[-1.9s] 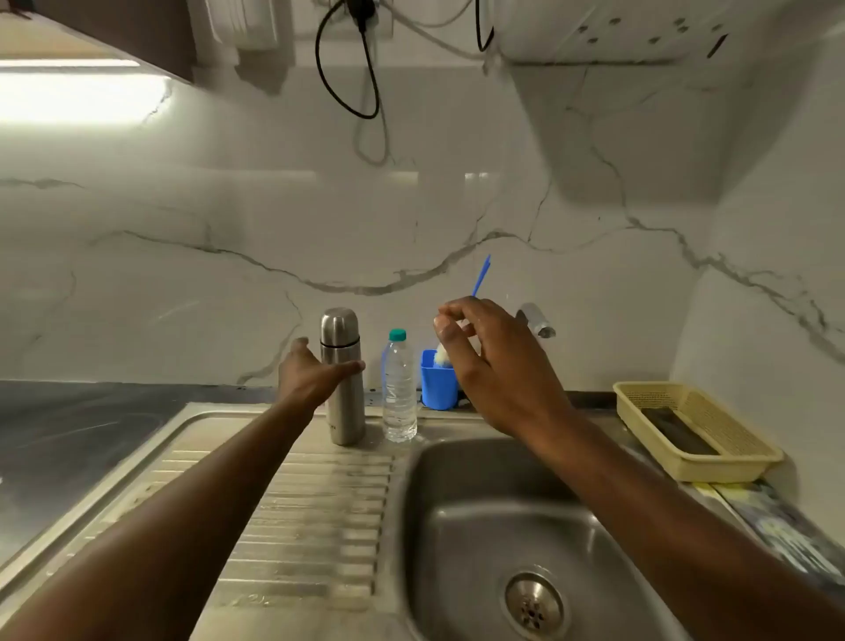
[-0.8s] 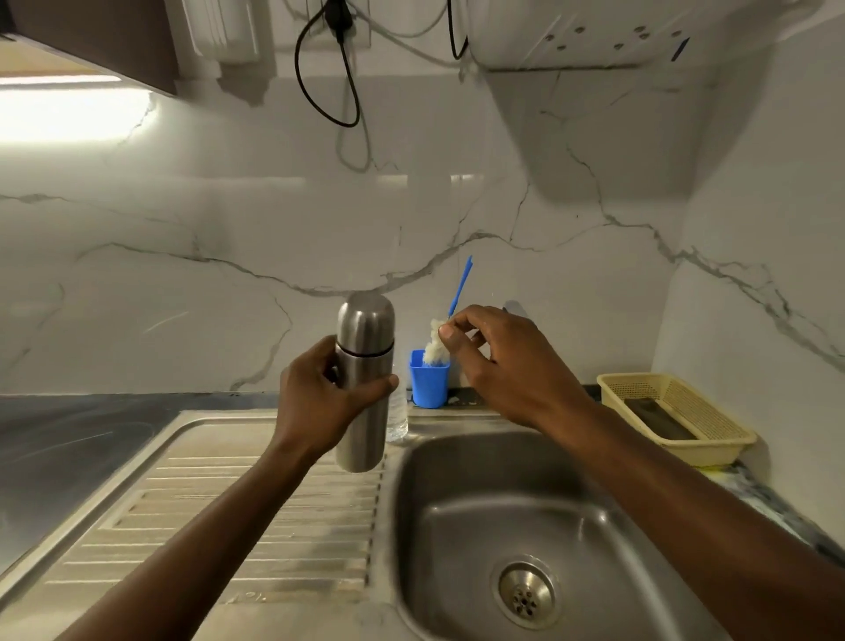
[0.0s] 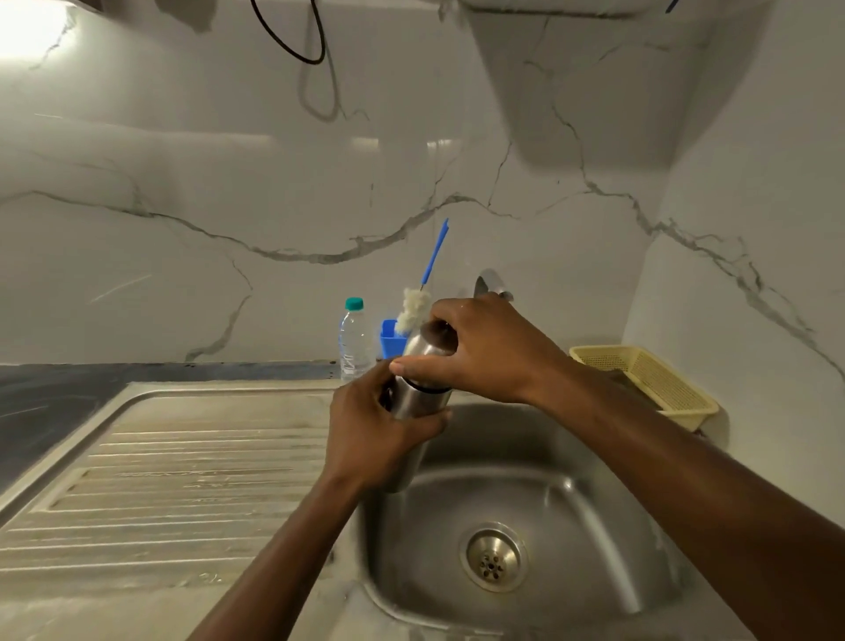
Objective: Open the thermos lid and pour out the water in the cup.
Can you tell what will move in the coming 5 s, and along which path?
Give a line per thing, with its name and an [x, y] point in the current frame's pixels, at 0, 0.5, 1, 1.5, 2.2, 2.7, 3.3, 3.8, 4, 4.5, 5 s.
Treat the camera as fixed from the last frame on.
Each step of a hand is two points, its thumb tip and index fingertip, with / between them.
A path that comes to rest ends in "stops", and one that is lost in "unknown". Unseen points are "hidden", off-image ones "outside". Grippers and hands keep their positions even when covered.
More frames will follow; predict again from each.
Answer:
steel thermos body: [411, 436] [407, 427] [389, 441] [370, 434] [239, 435] [208, 456] [250, 456] [376, 457] [398, 453] stops
steel thermos cup lid: [430, 354] [432, 357] [419, 364] [407, 363] [343, 371] [311, 432] [301, 438] stops
black thermos stopper: hidden hidden hidden hidden [259, 336] [218, 349] [256, 346] [389, 337] [413, 334] [424, 350] [425, 353]
left hand: [449, 410]/[420, 365] [440, 418]/[423, 371] [430, 422]/[407, 369] [416, 421]/[397, 365] [288, 413]/[266, 361] [254, 432]/[234, 378] [300, 426]/[276, 379] [421, 423]/[392, 378] [442, 417]/[414, 370] [441, 425]/[422, 379] [440, 432]/[419, 380]
right hand: [394, 365]/[437, 346] [403, 375]/[403, 321] [430, 396]/[388, 342] [423, 386]/[385, 350] [350, 392]/[345, 341] [304, 442]/[306, 398] [322, 311]/[332, 343] [349, 351]/[409, 341] [371, 352]/[416, 337] [415, 379]/[383, 323] [427, 375]/[397, 342]

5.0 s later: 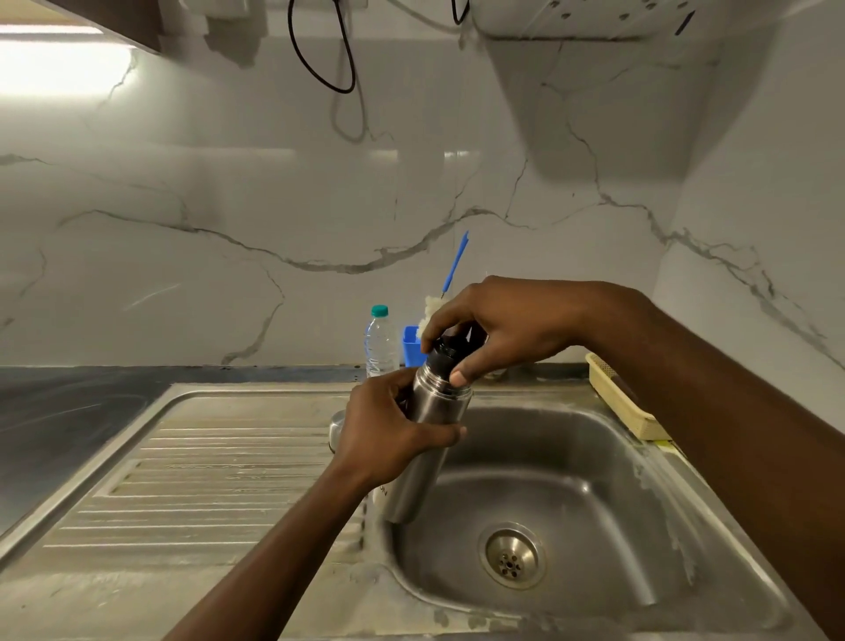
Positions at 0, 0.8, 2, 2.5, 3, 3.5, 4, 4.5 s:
steel thermos body: [424, 449] [422, 448] [321, 447] [257, 448] [267, 446] [377, 404] [389, 425] [386, 415]
black thermos stopper: [452, 353] [451, 352] [413, 323] [351, 449] [340, 467] stops
left hand: [462, 427]/[442, 380] [459, 427]/[439, 385] [359, 432]/[341, 391] [295, 430]/[275, 387] [308, 429]/[287, 390] [406, 427]/[394, 379] [431, 432]/[431, 401] [428, 422]/[437, 391]
right hand: [451, 375]/[424, 345] [476, 364]/[418, 356] [408, 342]/[393, 302] [350, 477]/[336, 439] [338, 483]/[330, 434] [475, 418]/[470, 400] [545, 431]/[538, 419] [525, 427]/[521, 417]

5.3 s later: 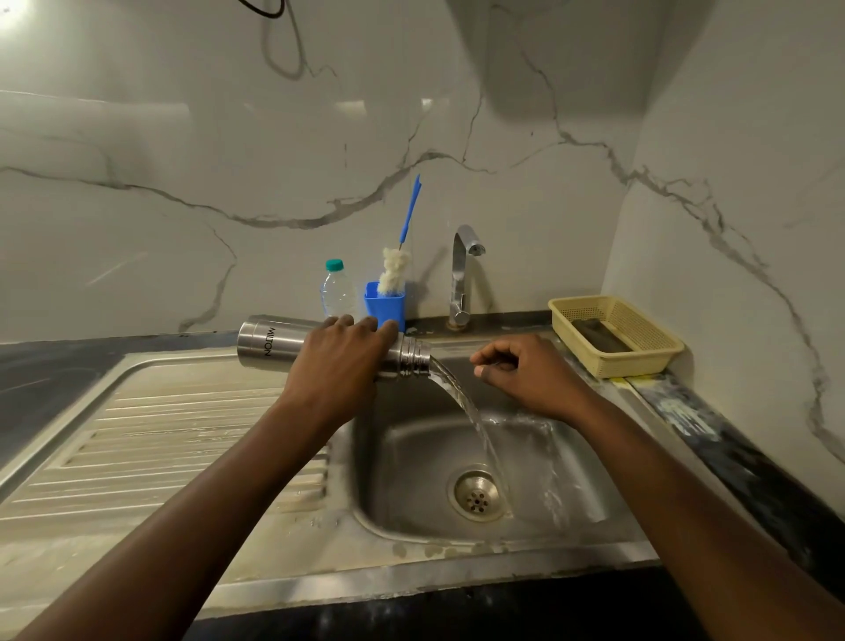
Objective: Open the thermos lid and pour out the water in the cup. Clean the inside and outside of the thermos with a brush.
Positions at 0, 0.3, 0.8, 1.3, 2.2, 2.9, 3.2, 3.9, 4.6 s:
steel thermos body: [334, 349] [332, 344] [329, 330] [335, 316] [389, 350] [390, 382] [392, 385] [403, 415] [404, 423]
blue and white bottle brush: [396, 258] [396, 258] [396, 258] [396, 258] [396, 258] [392, 247] [395, 213] [438, 195] [414, 239]
left hand: [379, 363]/[396, 325] [380, 360]/[395, 323] [374, 357]/[390, 321] [362, 361]/[394, 324] [406, 339]/[384, 304] [409, 377]/[387, 345] [413, 381]/[391, 348] [429, 401]/[408, 370] [433, 408]/[412, 372]
right hand: [477, 369]/[473, 361] [473, 372]/[469, 363] [471, 372]/[467, 365] [466, 369]/[462, 362] [417, 250]/[421, 253] [390, 219]/[396, 227] [397, 170]/[402, 188] [442, 122]/[443, 159] [399, 170]/[410, 202]

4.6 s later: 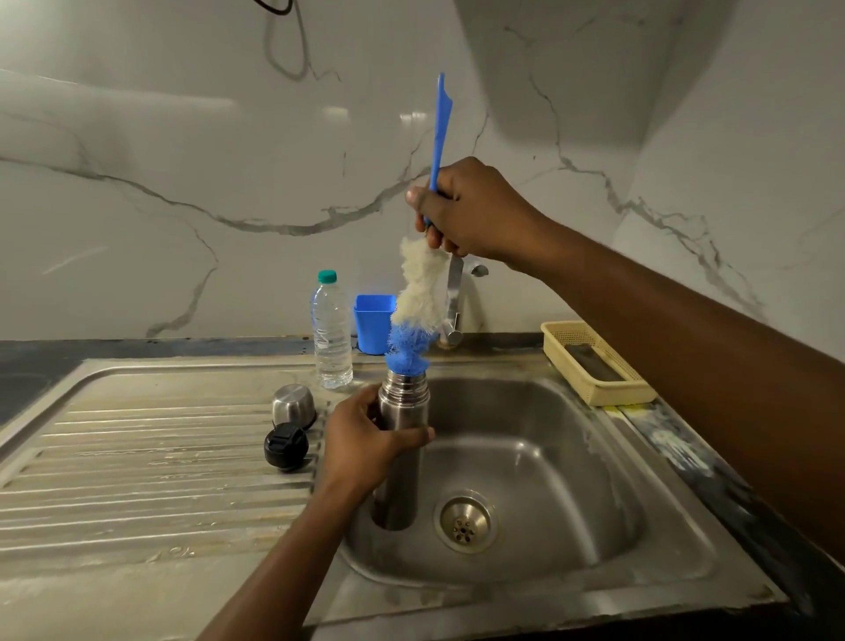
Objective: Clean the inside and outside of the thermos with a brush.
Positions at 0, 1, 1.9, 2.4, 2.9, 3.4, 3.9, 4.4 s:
steel thermos body: [400, 452] [403, 446] [401, 438] [400, 436] stops
blue and white bottle brush: [424, 258] [414, 355] [405, 350] [405, 354] [405, 345] [406, 349] [406, 353] [405, 359]
left hand: [431, 437]/[409, 397] [434, 431]/[407, 386] [430, 425]/[405, 381] [430, 425]/[402, 381] stops
right hand: [414, 185]/[422, 219] [407, 318]/[411, 341] [385, 334]/[429, 352] [395, 326]/[428, 338] [383, 308]/[420, 331] [396, 309]/[403, 332] [400, 318]/[403, 339] [394, 330]/[403, 351]

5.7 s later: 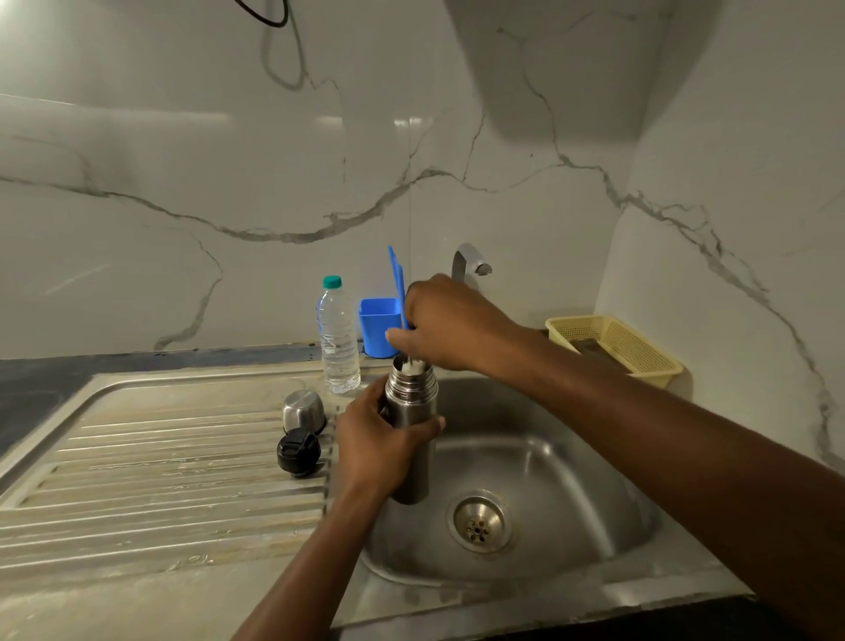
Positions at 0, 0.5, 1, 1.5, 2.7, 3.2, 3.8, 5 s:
steel thermos body: [411, 434] [411, 436] [410, 435] [407, 431] [410, 444] [408, 450] [403, 459] [399, 413]
blue and white bottle brush: [409, 357] [409, 354] [414, 343] [415, 348] [434, 292] [434, 290] [447, 215] [456, 368]
left hand: [441, 425]/[411, 383] [441, 429]/[411, 383] [439, 427]/[411, 382] [435, 423]/[409, 380] [438, 440]/[412, 394] [435, 445]/[415, 403] [431, 458]/[413, 420] [376, 379]/[370, 375]
right hand: [394, 332]/[424, 331] [387, 333]/[427, 339] [404, 355]/[421, 366] [404, 352]/[419, 359] [426, 238]/[435, 265] [425, 235]/[434, 261] [447, 136]/[452, 173] [497, 379]/[481, 375]

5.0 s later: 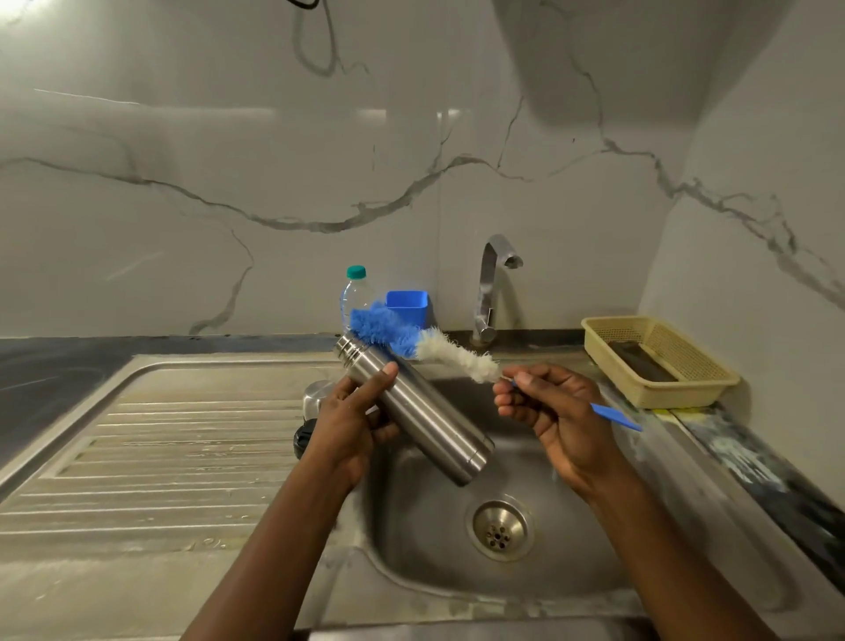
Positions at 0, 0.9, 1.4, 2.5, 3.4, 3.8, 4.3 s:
steel thermos body: [417, 410] [421, 412] [420, 401] [383, 366] [435, 340] [438, 345] [414, 334]
blue and white bottle brush: [478, 366] [491, 367] [482, 370] [529, 375] [572, 361] [578, 361] [606, 369]
left hand: [394, 373]/[389, 369] [397, 372]/[391, 366] [392, 368]/[383, 359] [365, 350]/[350, 341] [422, 319]/[402, 319] [427, 326]/[411, 326] [401, 315]/[386, 316]
right hand: [522, 380]/[505, 375] [547, 384]/[525, 374] [540, 389]/[518, 380] [586, 393]/[567, 385] [641, 390]/[607, 378] [640, 385]/[616, 374] [678, 392]/[645, 380]

